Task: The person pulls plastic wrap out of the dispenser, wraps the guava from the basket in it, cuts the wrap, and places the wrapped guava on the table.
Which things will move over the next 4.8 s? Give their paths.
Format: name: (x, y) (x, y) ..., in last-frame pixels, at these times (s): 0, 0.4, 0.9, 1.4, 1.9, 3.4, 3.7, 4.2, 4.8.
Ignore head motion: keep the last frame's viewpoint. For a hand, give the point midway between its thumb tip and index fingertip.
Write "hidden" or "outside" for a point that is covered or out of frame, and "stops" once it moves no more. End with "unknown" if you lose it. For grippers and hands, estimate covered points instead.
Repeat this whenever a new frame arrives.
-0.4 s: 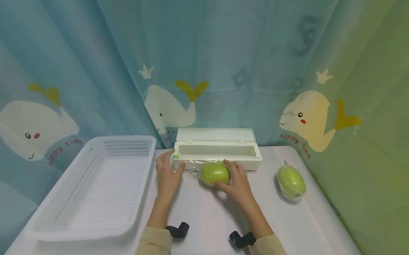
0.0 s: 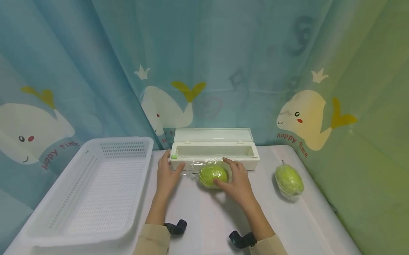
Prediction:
right hand: (218, 169) (197, 158) (173, 158) (174, 159) (176, 157) (206, 157) (217, 158) (236, 158) (255, 158)

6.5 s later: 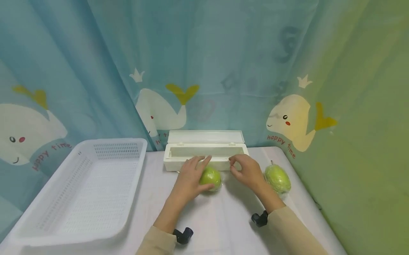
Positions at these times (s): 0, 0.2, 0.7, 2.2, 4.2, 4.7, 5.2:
left hand: (211, 170) (219, 172) (214, 183) (207, 167) (208, 169) (206, 174) (207, 176)
right hand: (232, 165) (232, 169) (229, 175) (212, 191) (203, 208) (219, 175) (209, 189)

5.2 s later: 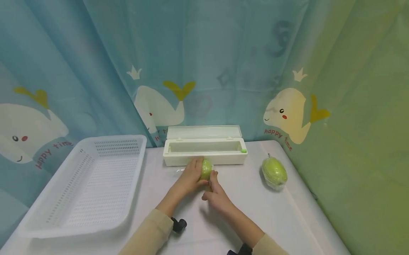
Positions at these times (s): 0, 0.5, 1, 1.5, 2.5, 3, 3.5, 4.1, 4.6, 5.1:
green guava in plastic wrap: (203, 169) (203, 175) (202, 179) (202, 180) (203, 181) (203, 181) (203, 181) (203, 181) (204, 181) (207, 181)
left hand: (206, 171) (202, 167) (189, 164) (188, 175) (196, 172) (195, 173) (195, 173) (193, 172) (192, 172) (195, 170)
right hand: (208, 183) (205, 172) (204, 178) (205, 179) (206, 185) unknown

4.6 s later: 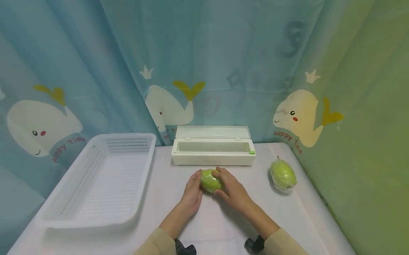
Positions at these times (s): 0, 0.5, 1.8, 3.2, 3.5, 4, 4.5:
green guava in plastic wrap: (212, 181) (214, 181) (219, 186) (225, 183) (227, 181) (236, 181) (249, 183)
left hand: (200, 172) (203, 169) (213, 169) (211, 171) (216, 178) (226, 180) (240, 179)
right hand: (213, 183) (216, 185) (221, 190) (225, 185) (229, 182) (242, 182) (256, 182)

